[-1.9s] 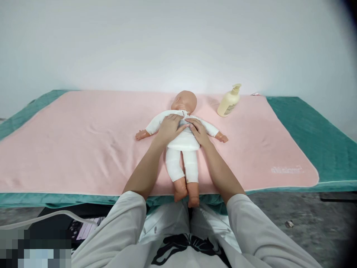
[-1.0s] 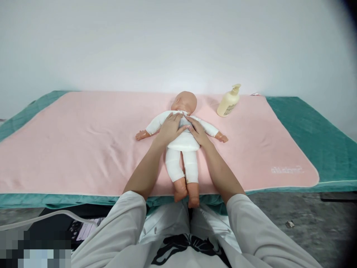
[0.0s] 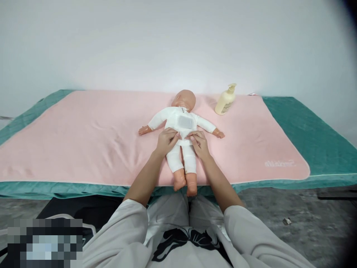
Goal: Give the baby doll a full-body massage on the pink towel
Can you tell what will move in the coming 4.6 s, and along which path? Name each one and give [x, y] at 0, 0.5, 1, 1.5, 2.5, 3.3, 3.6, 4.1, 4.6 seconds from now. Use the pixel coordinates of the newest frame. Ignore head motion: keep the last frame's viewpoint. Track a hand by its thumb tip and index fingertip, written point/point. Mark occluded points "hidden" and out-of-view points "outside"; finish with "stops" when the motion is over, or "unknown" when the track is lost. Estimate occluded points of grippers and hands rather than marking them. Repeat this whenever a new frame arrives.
left hand: [181, 134]/[181, 140] [179, 133]/[182, 137] [180, 132]/[181, 135] [179, 133]/[182, 132] [181, 122]/[185, 125] [183, 123]/[185, 122] [185, 119]/[185, 120] [184, 117]/[184, 120] [184, 116]/[184, 118]
right hand: [192, 137]/[185, 139] [192, 137]/[186, 136] [191, 135]/[184, 136] [190, 137]/[186, 131] [192, 130]/[186, 125] [190, 126]/[185, 122] [190, 121]/[185, 119] stops

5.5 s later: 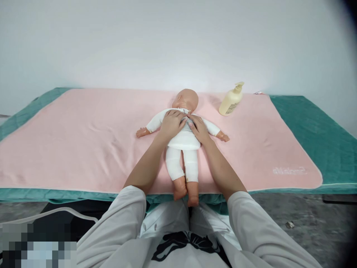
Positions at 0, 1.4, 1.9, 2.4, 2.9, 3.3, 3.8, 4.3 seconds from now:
left hand: [186, 119]/[187, 116] [185, 144]/[187, 145] [187, 144]/[187, 145] [189, 144]/[190, 138] [190, 142]/[190, 139] [188, 136]/[188, 133] [188, 133]/[187, 133] [187, 123]/[187, 128]
right hand: [189, 123]/[186, 115] [198, 144]/[190, 144] [199, 144]/[190, 144] [196, 146]/[190, 138] [196, 144]/[188, 140] [191, 146]/[187, 135] [191, 141]/[187, 131] [192, 130]/[186, 126]

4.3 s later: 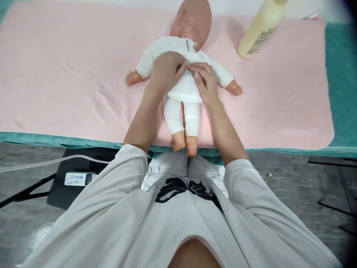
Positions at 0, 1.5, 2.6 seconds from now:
left hand: [190, 62]/[189, 72] [189, 59]/[193, 46] [187, 51]/[187, 46]
right hand: [195, 74]/[188, 69] [194, 63]/[189, 49] [193, 55]/[188, 49]

